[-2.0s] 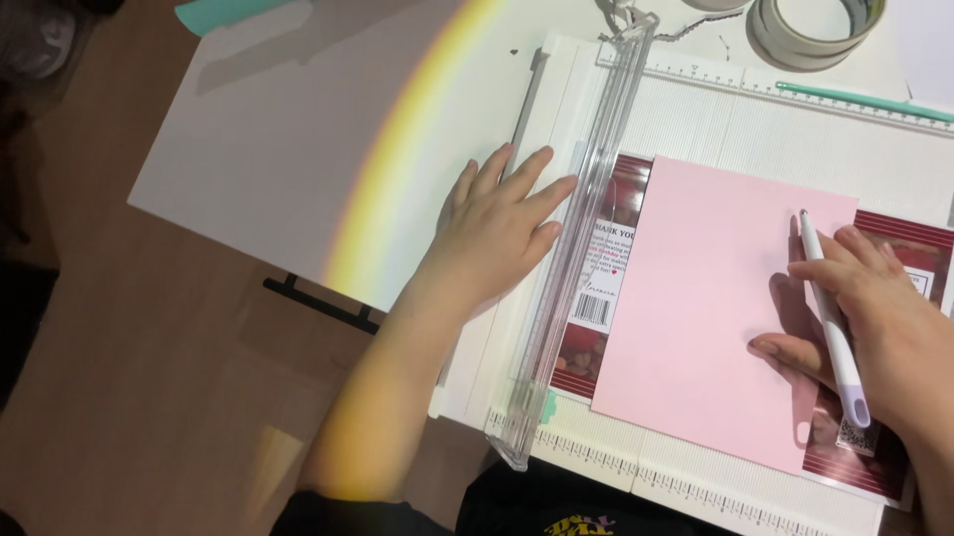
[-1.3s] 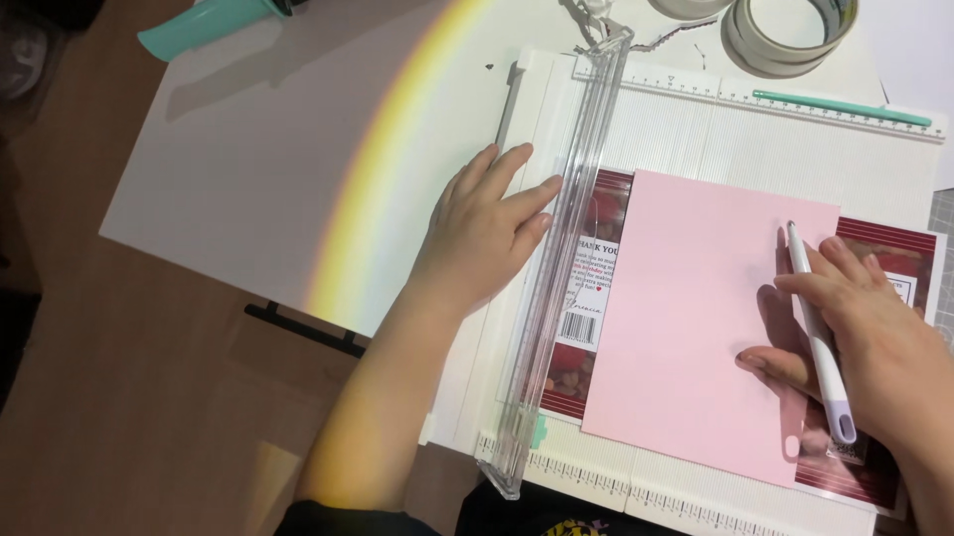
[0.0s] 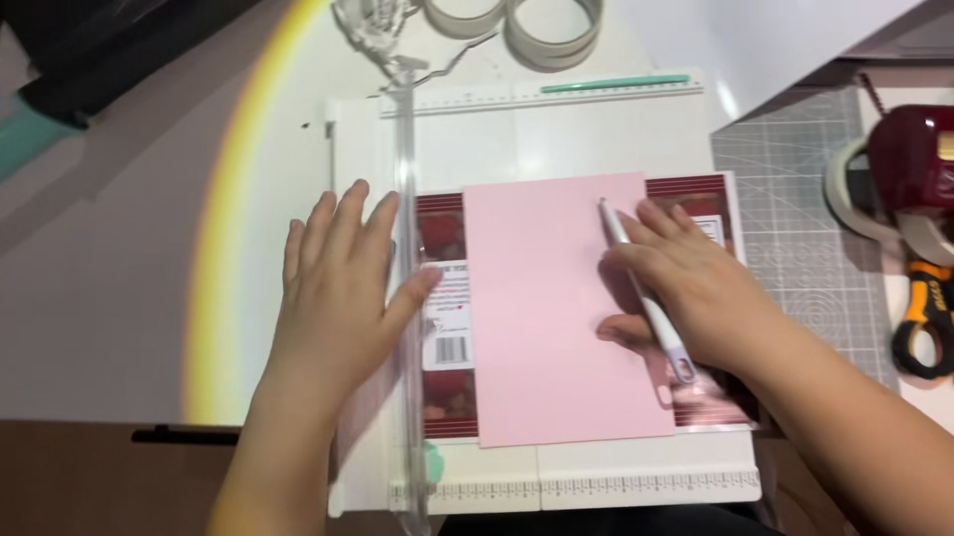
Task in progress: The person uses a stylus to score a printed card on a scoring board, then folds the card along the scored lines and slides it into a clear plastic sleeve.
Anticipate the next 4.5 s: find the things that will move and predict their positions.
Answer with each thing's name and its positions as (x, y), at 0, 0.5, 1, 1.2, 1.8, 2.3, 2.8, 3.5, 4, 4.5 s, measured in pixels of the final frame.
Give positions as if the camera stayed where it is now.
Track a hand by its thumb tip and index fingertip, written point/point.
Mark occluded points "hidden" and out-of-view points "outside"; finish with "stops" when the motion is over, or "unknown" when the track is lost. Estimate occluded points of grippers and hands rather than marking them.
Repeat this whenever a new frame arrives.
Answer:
white scoring stylus: (647, 292) (647, 292) (652, 291) (650, 290) (657, 290) (660, 291) (660, 290) (671, 281) stops
left hand: (432, 271)/(392, 201) (599, 345)/(597, 204) (581, 357)/(576, 214) (586, 354)/(576, 214) (598, 353)/(585, 215) (599, 352)/(587, 215) (602, 349)/(586, 214) (609, 357)/(605, 214) (616, 356)/(607, 216) (620, 352)/(608, 217)
right hand: (609, 333)/(614, 261) (627, 300)/(613, 250) (623, 296)/(625, 251) (618, 297)/(626, 251) (615, 305)/(632, 255) (619, 302)/(631, 260) (620, 298)/(632, 261) (629, 290)/(634, 245) (630, 303)/(645, 249) (629, 304)/(645, 254)

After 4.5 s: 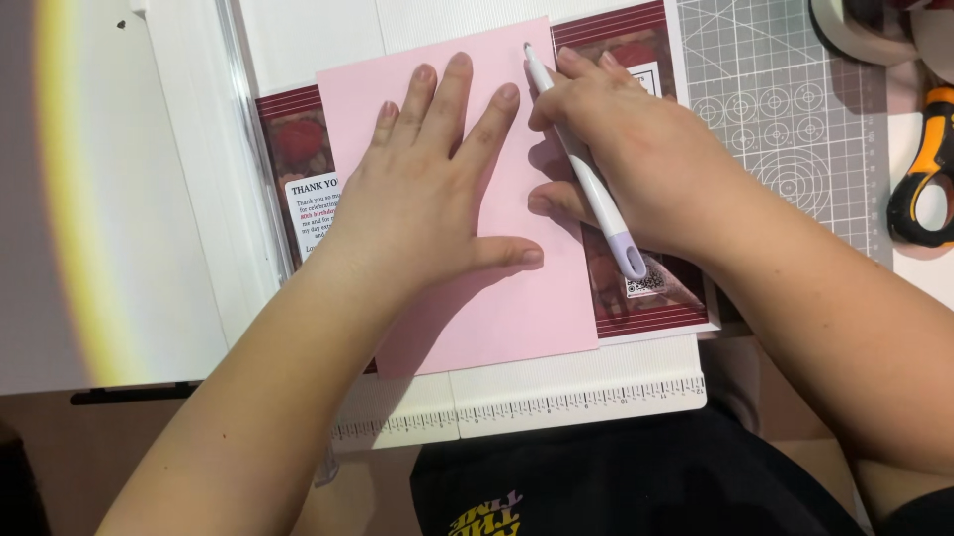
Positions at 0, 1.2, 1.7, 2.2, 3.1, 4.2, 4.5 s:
white scoring stylus: (584, 162) (583, 160) (582, 157) (570, 182) (707, 57) (679, 50) (667, 56)
left hand: (540, 260)/(507, 89) (541, 258)/(506, 86) (504, 208)/(507, 88) (504, 87)/(510, 45) (527, 99)/(517, 49) (525, 101)/(509, 47) (522, 103)/(503, 48)
right hand: (533, 199)/(546, 131) (537, 196)/(545, 128) (534, 195)/(544, 125) (522, 193)/(526, 130) (651, 9)/outside (596, 39)/(592, 16) (589, 41)/(584, 18)

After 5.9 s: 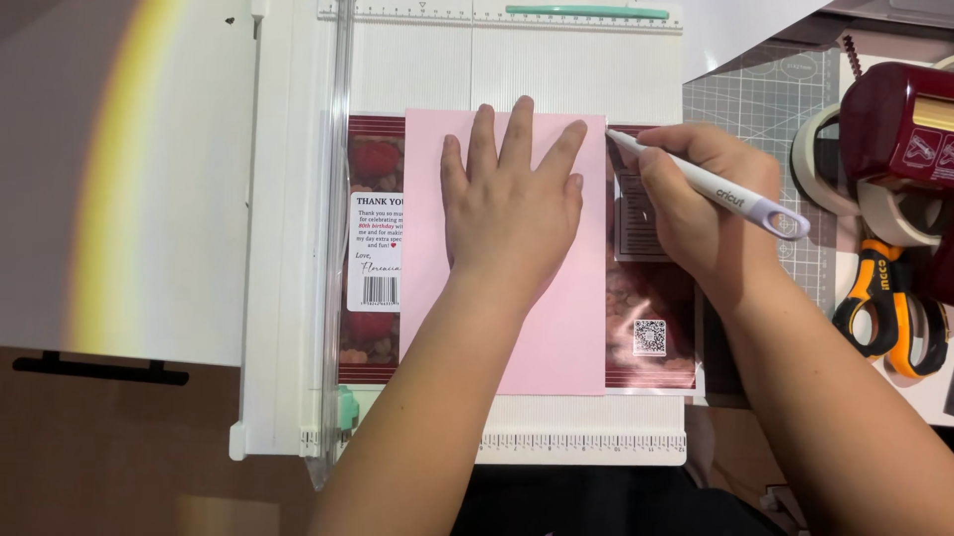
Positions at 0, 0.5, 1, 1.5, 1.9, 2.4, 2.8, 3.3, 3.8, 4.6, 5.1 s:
white scoring stylus: (707, 182) (713, 273) (728, 449) (798, 370) (690, 183) (696, 194) (722, 410) (852, 428) (816, 300) (829, 222) (815, 230)
left hand: (574, 179)/(577, 124) (579, 179)/(577, 124) (577, 180)/(578, 125) (574, 178)/(577, 127) (573, 178)/(573, 126) (571, 178)/(576, 126) (572, 177)/(576, 126) (593, 179)/(591, 132) (574, 177)/(574, 127) (574, 168)/(569, 120) (568, 257)/(527, 179)
right hand: (654, 157)/(635, 148) (651, 235)/(643, 221) (657, 397)/(647, 366) (702, 321)/(687, 301) (642, 158)/(630, 145) (642, 170)/(631, 153) (651, 367)/(635, 336) (764, 376)/(745, 330) (823, 290)/(815, 265) (779, 272)/(813, 236) (600, 331)/(601, 288)

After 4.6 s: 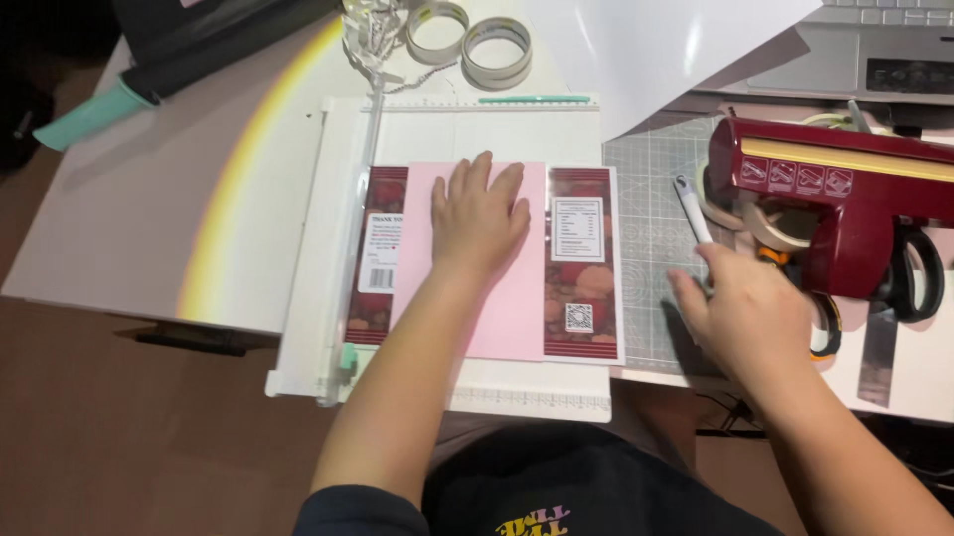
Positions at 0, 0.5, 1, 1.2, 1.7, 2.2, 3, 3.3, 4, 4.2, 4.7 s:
pink cardstock: (473, 259) (467, 260) (466, 260) (467, 260) (464, 263) (473, 262) hidden hidden hidden hidden (464, 338)
red printed card with white back: (486, 261) (486, 261) (486, 261) (486, 261) (497, 267) (497, 266) (505, 207) (508, 239) (554, 276) (548, 276) (537, 265)
left hand: (519, 203)/(517, 173) (506, 256)/(482, 207) (524, 339)/(505, 274) (526, 340)/(499, 273) (544, 392)/(503, 277) (563, 387)/(515, 272) (492, 305)/(555, 276) (434, 300)/(480, 248) (475, 318)/(500, 295) (483, 323)/(505, 301) (506, 332)/(539, 307)
right hand: (679, 276)/(706, 251) (528, 309)/(527, 276) (566, 291)/(577, 249) (595, 288)/(608, 244) (667, 227)/(642, 227) (651, 224)/(568, 246) (594, 291)/(610, 213) (611, 278)/(645, 208) (664, 308)/(644, 277) (665, 301)/(647, 277) (626, 297)/(614, 272)

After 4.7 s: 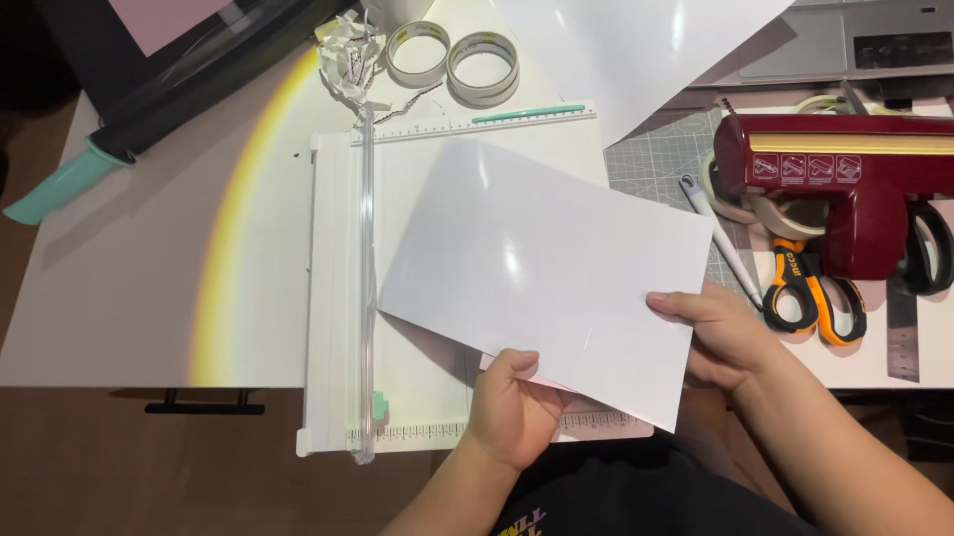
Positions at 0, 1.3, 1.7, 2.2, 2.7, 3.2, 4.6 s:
pink cardstock: (492, 365) (623, 410) (623, 410) (623, 410) (623, 410) (712, 201) (325, 267)
red printed card with white back: (555, 280) (599, 305) (595, 298) (543, 260) (557, 260) (560, 264) (552, 261)
white scoring board with trimmer: (468, 277) (367, 256) (352, 255) (337, 258) stops
left hand: (535, 355)/(563, 324) (514, 311)/(508, 300) (517, 377)/(501, 368) (478, 401)/(451, 395) (606, 386)/(609, 295) (622, 393)/(615, 299) (645, 373)/(623, 287)
right hand: (650, 303)/(632, 277) (709, 318)/(693, 288) (701, 301)/(690, 278) (653, 268)/(641, 236) (662, 255)/(661, 236) (751, 218)/(726, 245) (675, 285)/(721, 237)

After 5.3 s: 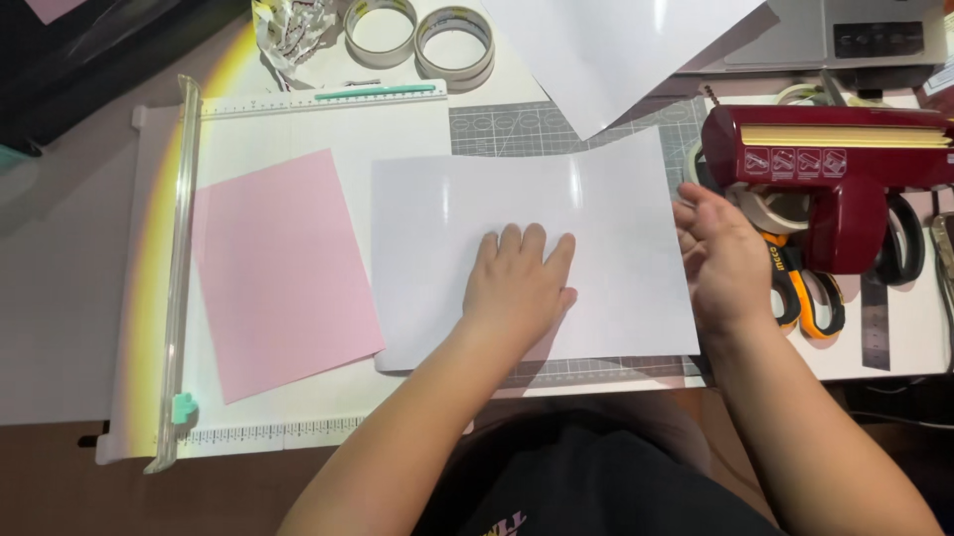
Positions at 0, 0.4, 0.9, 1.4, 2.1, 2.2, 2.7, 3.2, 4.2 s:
red printed card with white back: (531, 253) (503, 259) (507, 255) (532, 252) (521, 245) (521, 245) (516, 247) stops
left hand: (568, 289)/(565, 239) (565, 251)/(560, 210) (543, 228)/(500, 170) (597, 225)/(543, 163) (593, 241)/(607, 206) (593, 239)/(605, 207) (595, 240)/(601, 210) (591, 244)/(587, 221) (591, 237)/(593, 202)
right hand: (706, 208)/(687, 188) (616, 258)/(609, 227) (589, 273)/(574, 242) (629, 268)/(619, 233) (609, 285)/(606, 245) (612, 282)/(608, 245) (613, 266)/(615, 235) (609, 222)/(610, 183) (630, 181)/(615, 153)

